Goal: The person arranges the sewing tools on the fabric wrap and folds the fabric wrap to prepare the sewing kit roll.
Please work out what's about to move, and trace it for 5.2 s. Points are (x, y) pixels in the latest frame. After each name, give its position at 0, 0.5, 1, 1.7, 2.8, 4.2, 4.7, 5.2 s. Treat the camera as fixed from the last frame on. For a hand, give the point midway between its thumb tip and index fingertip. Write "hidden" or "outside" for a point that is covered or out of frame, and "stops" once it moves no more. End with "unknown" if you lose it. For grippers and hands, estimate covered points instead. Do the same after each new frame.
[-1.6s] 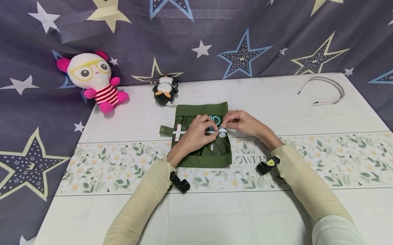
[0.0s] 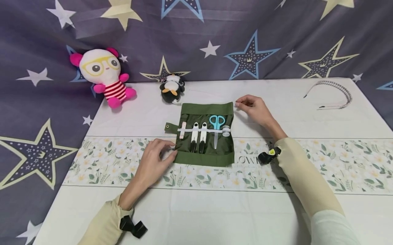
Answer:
green fabric tool wrap: (205, 134) (205, 134) (205, 134) (204, 134) (217, 134) (230, 129) stops
small white thread spool: (226, 131) (226, 131) (226, 131) (226, 130) (234, 142) (232, 145) stops
left hand: (172, 149) (169, 161) (171, 162) (171, 163) (172, 137) (193, 108) (193, 107) (201, 127)
right hand: (232, 104) (228, 103) (227, 103) (228, 104) (254, 121) (262, 153) stops

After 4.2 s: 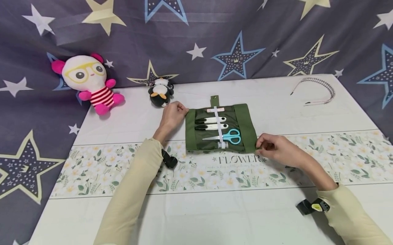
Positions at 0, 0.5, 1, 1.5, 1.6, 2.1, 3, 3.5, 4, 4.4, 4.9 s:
left hand: (183, 110) (183, 110) (191, 129) (188, 151) (187, 152) (186, 152) (183, 143) (182, 134) (182, 133) (184, 134) (188, 138)
right hand: (252, 151) (251, 152) (249, 151) (249, 150) (249, 150) (250, 149) (250, 140) (248, 132) stops

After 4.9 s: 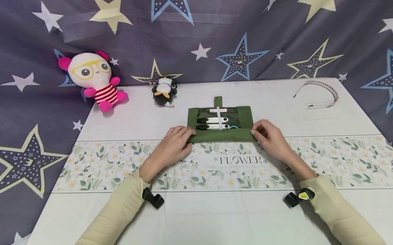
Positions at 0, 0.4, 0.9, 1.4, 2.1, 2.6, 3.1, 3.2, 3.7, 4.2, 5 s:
left hand: (190, 138) (187, 138) (186, 137) (185, 132) (186, 120) stops
right hand: (247, 131) (246, 140) (249, 138) (249, 133) (246, 120) (246, 118) (245, 115) (244, 115) (244, 115) (237, 110) (217, 103)

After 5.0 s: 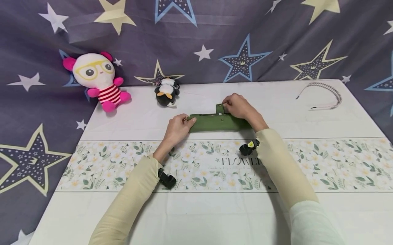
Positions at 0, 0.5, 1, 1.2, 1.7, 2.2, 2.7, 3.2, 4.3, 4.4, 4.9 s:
right hand: (219, 104) (218, 102) (218, 105) (218, 105) (219, 111) (219, 117) (219, 121) (219, 126) (219, 125) (222, 123) (249, 120)

